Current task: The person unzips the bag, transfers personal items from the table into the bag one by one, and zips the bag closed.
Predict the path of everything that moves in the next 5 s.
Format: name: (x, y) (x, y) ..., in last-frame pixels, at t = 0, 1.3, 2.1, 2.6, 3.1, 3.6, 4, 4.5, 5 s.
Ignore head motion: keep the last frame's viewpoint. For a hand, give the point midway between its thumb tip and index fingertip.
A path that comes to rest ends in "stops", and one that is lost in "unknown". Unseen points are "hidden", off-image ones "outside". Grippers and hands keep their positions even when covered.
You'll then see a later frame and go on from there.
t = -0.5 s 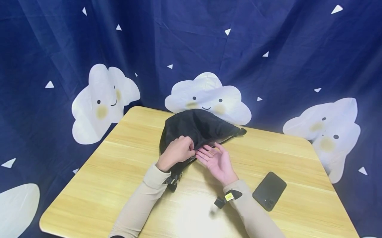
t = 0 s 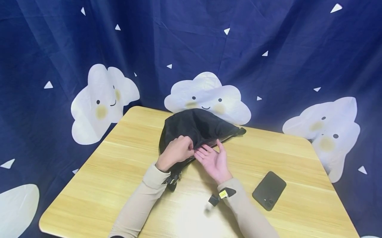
right hand: (208, 144) (205, 135) (205, 143) (204, 145) (199, 147) (204, 150) (212, 150) (226, 153) (243, 154)

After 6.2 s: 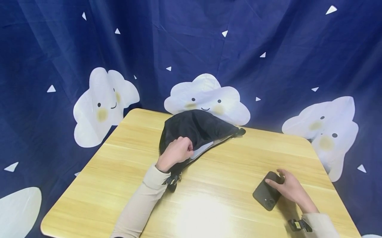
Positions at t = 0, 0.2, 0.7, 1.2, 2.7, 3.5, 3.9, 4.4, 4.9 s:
black smartphone: (269, 191) (268, 191) (269, 190) (269, 191) (269, 188) (267, 184) (265, 183) (262, 181) (257, 178)
right hand: (273, 175) (274, 179) (274, 182) (274, 185) (280, 181) (280, 182) (278, 184) (272, 182) (268, 178)

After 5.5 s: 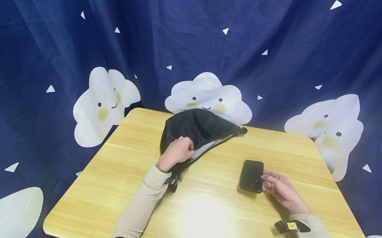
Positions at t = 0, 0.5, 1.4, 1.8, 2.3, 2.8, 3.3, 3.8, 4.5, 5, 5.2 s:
black smartphone: (252, 177) (243, 173) (234, 163) (231, 158) (227, 154) (224, 151) (223, 148) (221, 145) (216, 142) hidden hidden
right hand: (261, 175) (253, 172) (244, 163) (241, 158) (236, 154) (233, 152) (231, 148) (229, 145) (223, 139) (218, 136) (217, 136)

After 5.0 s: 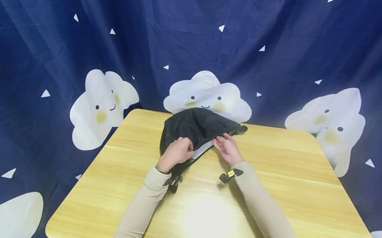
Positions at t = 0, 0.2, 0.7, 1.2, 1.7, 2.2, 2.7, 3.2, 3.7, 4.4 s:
left hand: (190, 154) (190, 154) (190, 154) (190, 154) (189, 154) (190, 154) (190, 154) (171, 160) (170, 177) (162, 167)
right hand: (218, 135) (217, 135) (214, 135) (214, 133) (213, 133) (213, 131) (230, 135) (246, 125) (238, 125) (241, 133)

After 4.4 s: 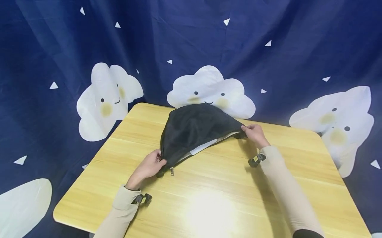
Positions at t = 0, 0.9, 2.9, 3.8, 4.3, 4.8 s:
black crescent zip bag: (196, 129) (204, 128) (214, 133) stops
left hand: (163, 160) (168, 152) (179, 140) (188, 135) stops
right hand: (243, 129) (250, 132) (253, 151) (206, 159) (206, 155) (206, 149)

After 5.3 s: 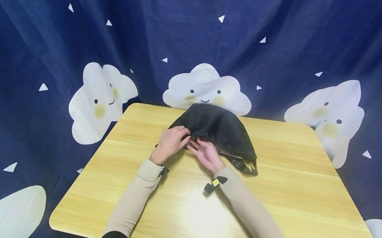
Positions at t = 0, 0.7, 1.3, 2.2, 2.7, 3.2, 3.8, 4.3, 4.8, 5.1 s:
left hand: (188, 137) (186, 139) (162, 126) (162, 138) (162, 138) (162, 137) (164, 139) (163, 139) (164, 141) (161, 148)
right hand: (195, 140) (192, 138) (189, 149) (177, 150) (171, 150) (166, 152) (165, 154) (168, 153) stops

